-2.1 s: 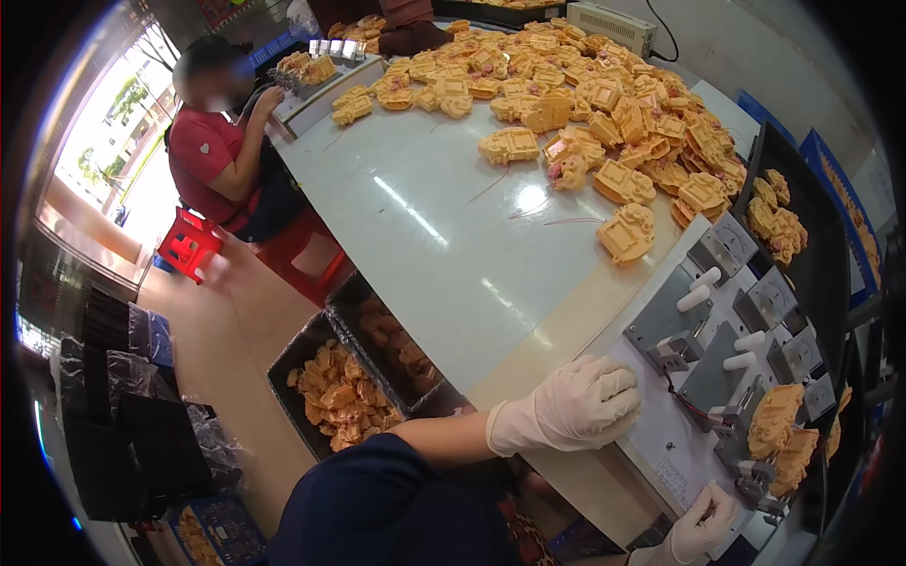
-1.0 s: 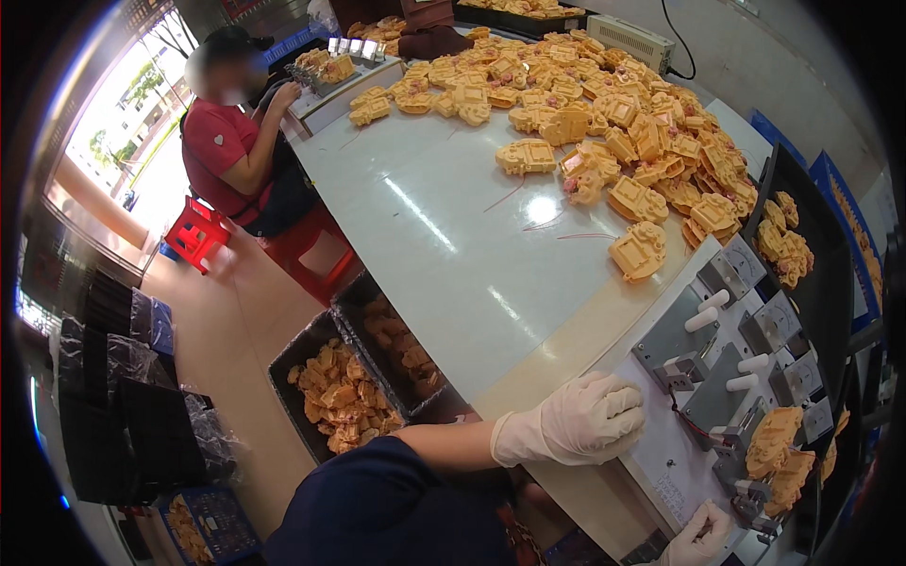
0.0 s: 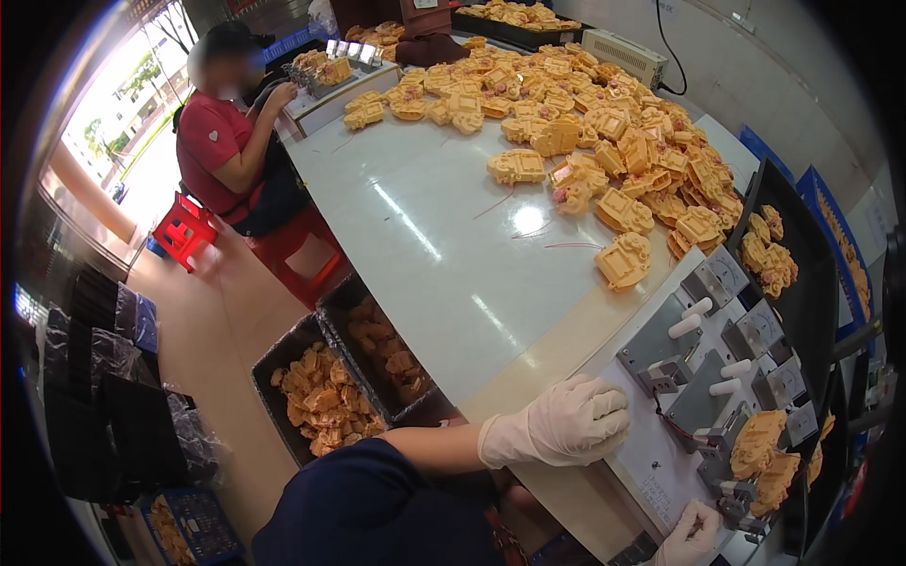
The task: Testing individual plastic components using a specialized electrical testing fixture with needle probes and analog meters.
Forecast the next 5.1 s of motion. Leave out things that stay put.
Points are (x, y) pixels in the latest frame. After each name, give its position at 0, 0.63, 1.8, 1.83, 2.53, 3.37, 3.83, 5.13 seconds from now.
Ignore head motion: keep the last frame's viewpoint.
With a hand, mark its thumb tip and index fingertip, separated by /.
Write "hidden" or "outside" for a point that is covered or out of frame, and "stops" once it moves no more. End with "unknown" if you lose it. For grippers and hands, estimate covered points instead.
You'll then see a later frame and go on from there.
left hand: (617, 431)/(624, 422) (617, 433)/(623, 425) (601, 422)/(612, 418) stops
right hand: (692, 499)/(693, 504) (694, 497)/(695, 502) (681, 503)/(686, 497) (680, 504)/(686, 499) (679, 512)/(690, 507) (683, 509)/(692, 506) (683, 509)/(691, 506) (679, 517)/(690, 511)

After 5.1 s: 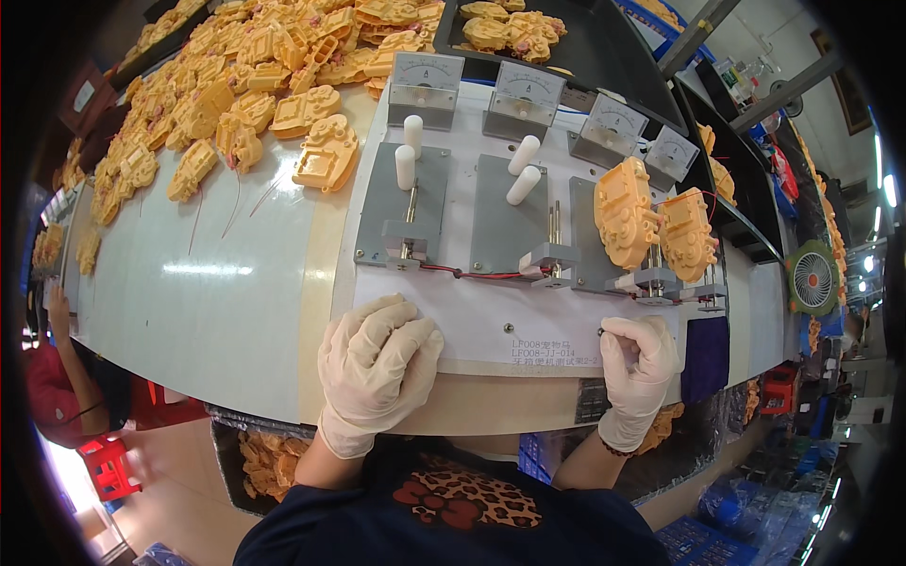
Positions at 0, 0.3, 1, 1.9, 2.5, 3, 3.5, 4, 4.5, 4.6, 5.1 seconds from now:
right hand: (605, 337)/(611, 326) (605, 337)/(610, 326) (621, 327)/(614, 321) (607, 336)/(612, 324) (612, 320)/(618, 315) (608, 311)/(617, 303) (607, 315)/(613, 308) stops

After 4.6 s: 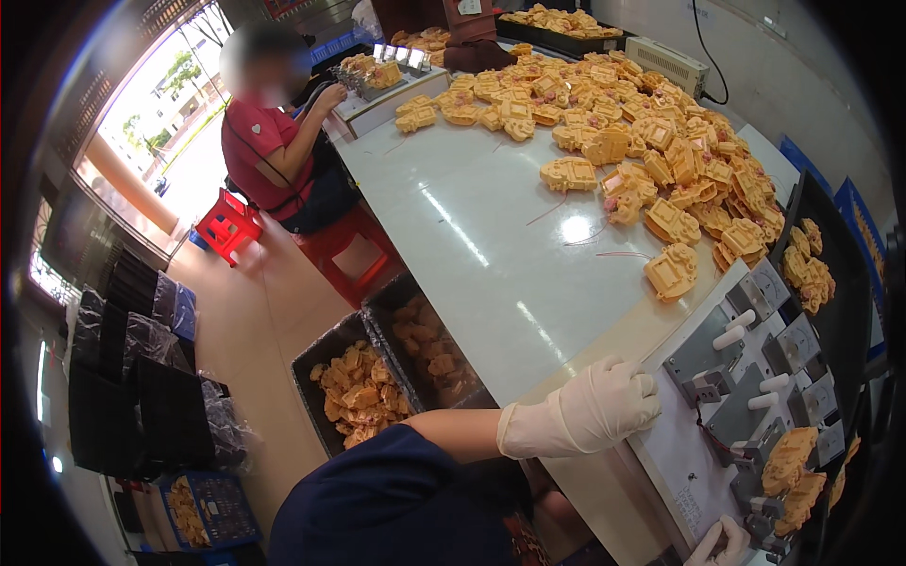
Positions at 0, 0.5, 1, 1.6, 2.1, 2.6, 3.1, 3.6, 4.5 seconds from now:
left hand: (639, 423)/(644, 415) (660, 419)/(659, 412) (656, 418)/(657, 414) (670, 417)/(664, 409) (668, 419)/(664, 413) (669, 419)/(664, 414) (669, 420)/(663, 414) (669, 418)/(663, 416) (635, 383)/(633, 387)

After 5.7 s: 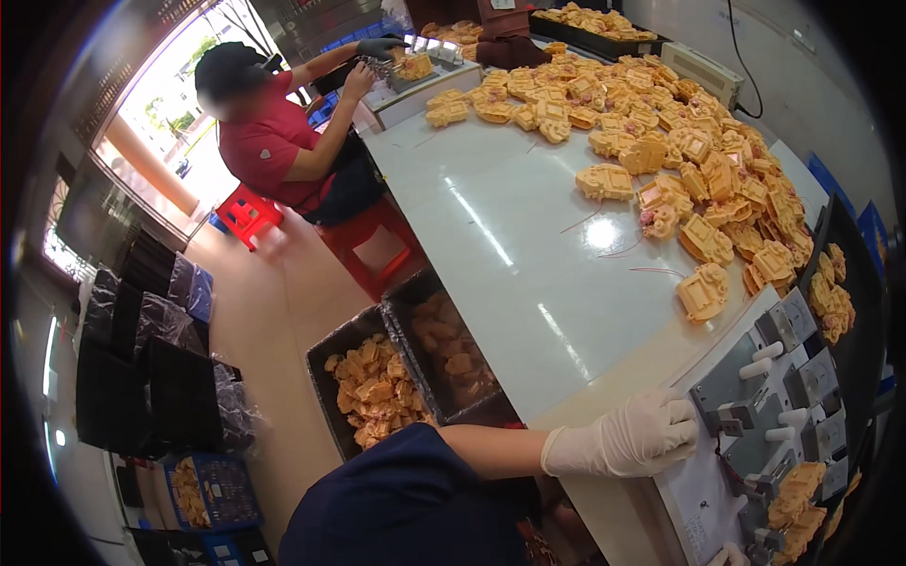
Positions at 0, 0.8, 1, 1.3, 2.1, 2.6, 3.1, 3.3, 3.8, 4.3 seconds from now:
left hand: (689, 445)/(684, 440) (691, 448)/(687, 441) (693, 446)/(687, 438) (692, 447)/(685, 439) (684, 453)/(689, 436) (687, 106)/(686, 127) (676, 458)/(672, 448) (690, 467)/(694, 456) (692, 452)/(692, 439) (694, 454)/(693, 443)

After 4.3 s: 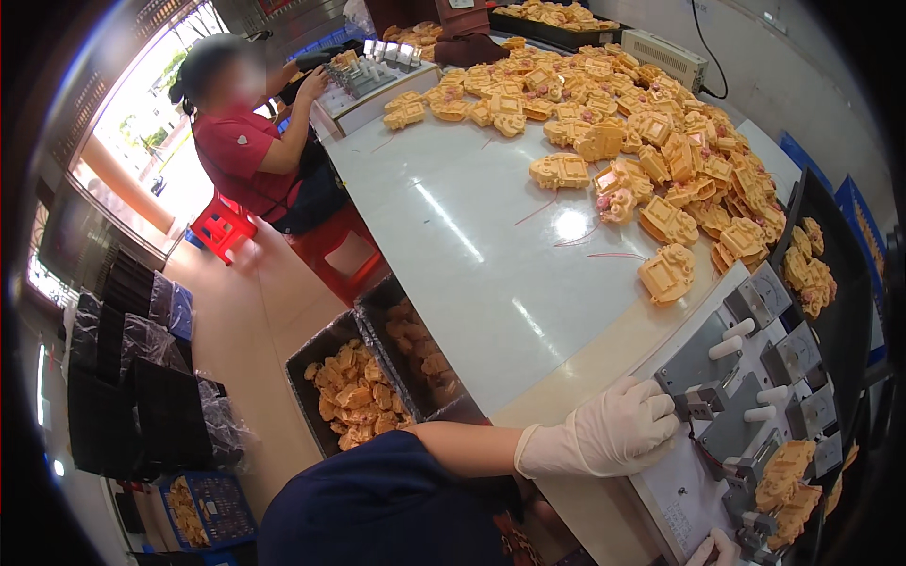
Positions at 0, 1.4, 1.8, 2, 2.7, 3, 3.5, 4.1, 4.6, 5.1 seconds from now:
left hand: (667, 441)/(663, 430) (648, 430)/(652, 431) stops
right hand: (718, 531)/(721, 528) (702, 534)/(709, 531) stops

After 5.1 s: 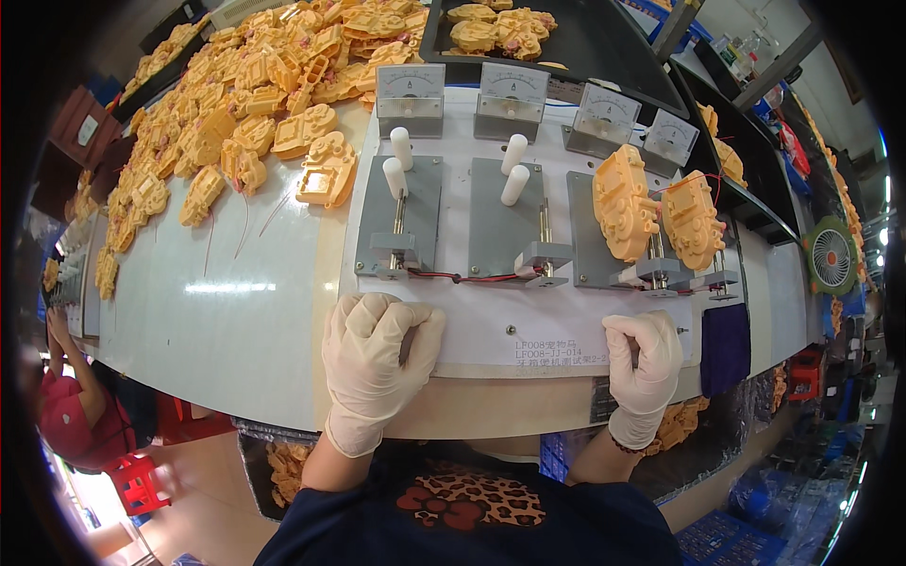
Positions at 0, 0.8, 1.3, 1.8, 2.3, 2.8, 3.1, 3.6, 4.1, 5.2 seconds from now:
orange plastic gearbox with red wire: (624, 202) (624, 202) (617, 217) (576, 108) (669, 539) (666, 562) (542, 562) (291, 463) (262, 438) (521, 145)
left hand: (425, 314)/(425, 317) (428, 317)/(424, 313) (652, 220)/(656, 186) (634, 122)/(627, 114) outside/(662, 555) outside outside/(664, 563) (272, 468)/(286, 468) (213, 484)/(229, 465) (594, 173)/(540, 155)
right hand: (608, 327)/(614, 322) (616, 325)/(641, 308) (616, 307)/(648, 282) (610, 302)/(635, 286) (588, 300)/(623, 246) (589, 272)/(626, 235) (593, 294)/(617, 256) (660, 285)/(676, 250) (646, 297)/(665, 269) (514, 335)/(538, 284)

